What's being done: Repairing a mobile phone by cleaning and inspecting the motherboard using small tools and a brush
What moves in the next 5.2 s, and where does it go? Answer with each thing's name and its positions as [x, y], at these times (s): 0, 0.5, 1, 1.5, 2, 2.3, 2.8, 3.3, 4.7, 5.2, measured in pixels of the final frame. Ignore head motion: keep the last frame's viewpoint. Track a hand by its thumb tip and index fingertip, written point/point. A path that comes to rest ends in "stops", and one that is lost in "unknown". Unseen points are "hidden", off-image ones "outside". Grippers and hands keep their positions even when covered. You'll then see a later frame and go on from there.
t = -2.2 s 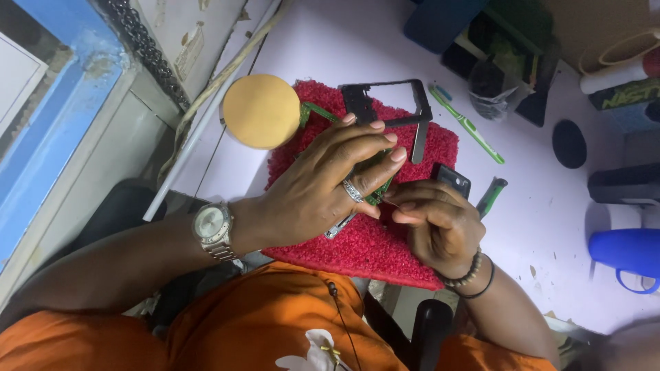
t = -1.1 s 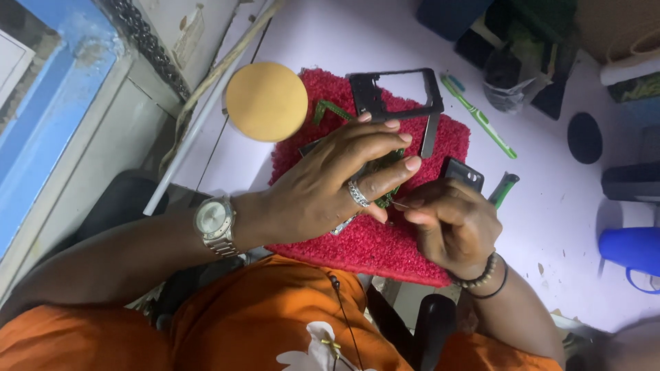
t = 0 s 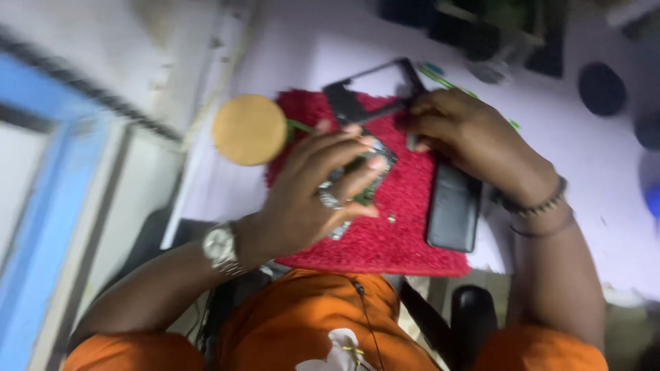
green phone motherboard: [364, 185] [364, 189] [364, 173] [363, 157] [359, 153] [361, 153] [363, 155] [364, 156] [354, 156] [353, 156]
flat metal cutter blade: [411, 138] [410, 171] [407, 214] [411, 135] [423, 149] [430, 158] [448, 176] hidden [410, 141] [409, 143]
left hand: [381, 213]/[375, 162] [384, 211]/[367, 153] [398, 218]/[363, 200] [351, 163]/[364, 144] [347, 170]/[354, 137] [346, 169]/[354, 137] [343, 172]/[358, 140] stops
right hand: [420, 141]/[404, 128] [454, 121]/[434, 119] [386, 223]/[389, 210] [401, 152]/[398, 131] [428, 135]/[414, 131] [428, 138]/[449, 104] [447, 141]/[437, 151] [427, 136]/[427, 138] [379, 151]/[378, 179] [381, 154]/[376, 170]

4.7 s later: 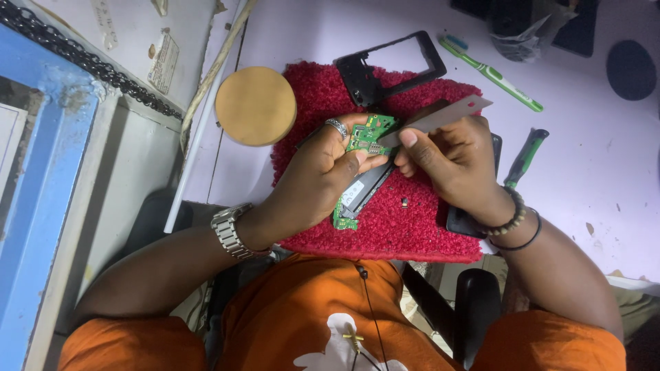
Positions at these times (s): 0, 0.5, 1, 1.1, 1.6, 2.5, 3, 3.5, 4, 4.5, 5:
flat metal cutter blade: [434, 121] [432, 123] [435, 116] [447, 130] [457, 154] [385, 164] stops
left hand: [363, 151]/[373, 120] [363, 152]/[373, 120] [356, 146]/[356, 117] [357, 149]/[358, 114] [362, 161]/[375, 122] [358, 155]/[362, 114] [358, 156]/[361, 116] [358, 158]/[361, 120] stops
right hand: [401, 130]/[396, 161] [402, 133]/[395, 151] [422, 139]/[402, 143] [436, 140]/[416, 148] [463, 102]/[449, 126] [382, 157]/[390, 137] [382, 161]/[389, 132] [380, 160]/[384, 136] stops

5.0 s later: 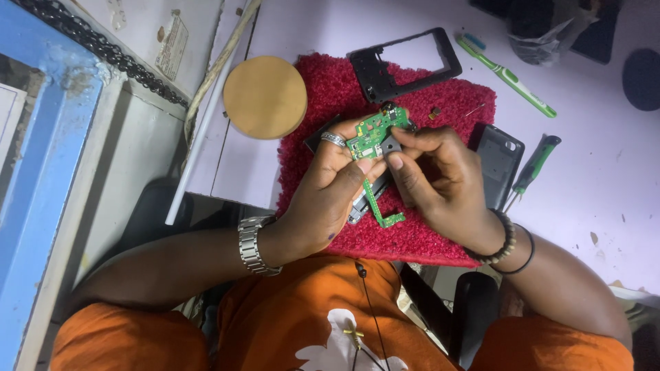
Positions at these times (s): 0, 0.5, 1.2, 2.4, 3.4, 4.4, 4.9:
green and white toothbrush: [506, 75] [506, 75] [506, 75] [451, 121] [434, 135] [446, 125] [451, 122]
right hand: [396, 159]/[399, 138] [396, 160]/[400, 139] [527, 57]/[530, 42] [451, 121]/[449, 126] [441, 127]/[436, 128] [435, 125]/[451, 119] [438, 126]/[447, 120]

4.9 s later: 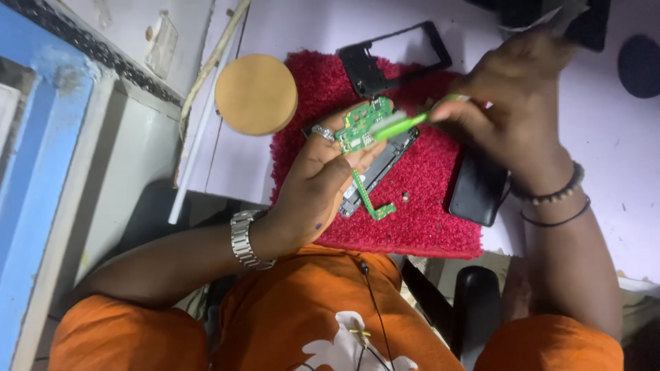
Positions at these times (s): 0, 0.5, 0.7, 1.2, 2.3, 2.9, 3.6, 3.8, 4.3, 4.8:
flat metal cutter blade: hidden hidden hidden hidden hidden [465, 126] [443, 126] [446, 131] [399, 166] [388, 164]
green and white toothbrush: [438, 111] [435, 122] [434, 113] [418, 126] [409, 123] [490, 58] stops
left hand: [359, 153]/[368, 106] [358, 152]/[365, 109] [358, 155]/[366, 108] [359, 155]/[364, 109] [360, 155]/[364, 110] [367, 164]/[370, 115] [365, 164]/[369, 115] [364, 161]/[368, 114] stops
right hand: [426, 116]/[435, 110] [442, 108]/[455, 110] [427, 109]/[445, 105] [417, 120]/[429, 117] [403, 132]/[435, 116] [491, 62]/[513, 57] [443, 143]/[452, 130] [440, 147]/[446, 134] [396, 145]/[393, 171] [389, 138]/[390, 170]

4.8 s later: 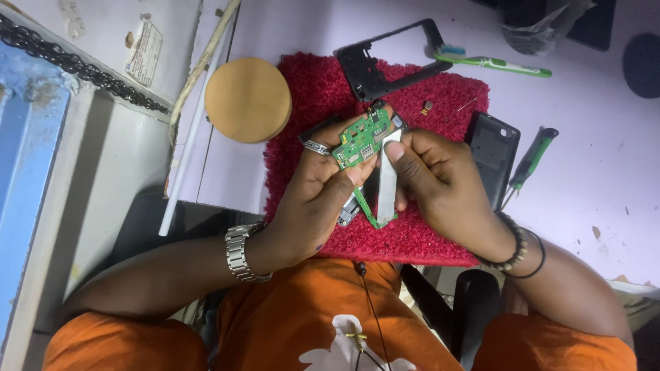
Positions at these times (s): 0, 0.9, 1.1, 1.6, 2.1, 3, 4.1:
flat metal cutter blade: [389, 176] [402, 186] [396, 187] [464, 165] [428, 133] stops
thin metal needle: [466, 104] [466, 104] [466, 104] hidden hidden [389, 144] [387, 147]
right hand: [390, 148]/[390, 180] [394, 150]/[396, 177] [390, 156]/[400, 186] [452, 138]/[447, 140] [477, 111]/[471, 109] [399, 153]/[399, 151] [398, 156]/[397, 162]

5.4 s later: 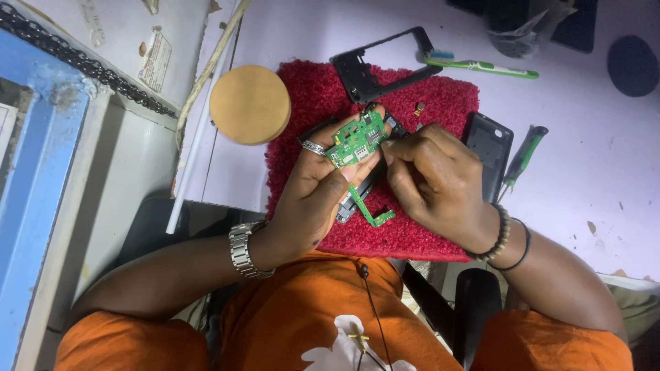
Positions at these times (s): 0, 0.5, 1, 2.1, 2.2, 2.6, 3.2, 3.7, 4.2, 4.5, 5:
right hand: [393, 152]/[392, 155] [389, 153]/[387, 152] [391, 151]/[391, 156] [392, 154]/[390, 153] [393, 154]/[392, 155] [393, 154]/[395, 157] [393, 154]/[402, 162] [393, 157]/[401, 166] [402, 153]/[403, 160] [400, 156]/[397, 156] [399, 162]/[396, 159]

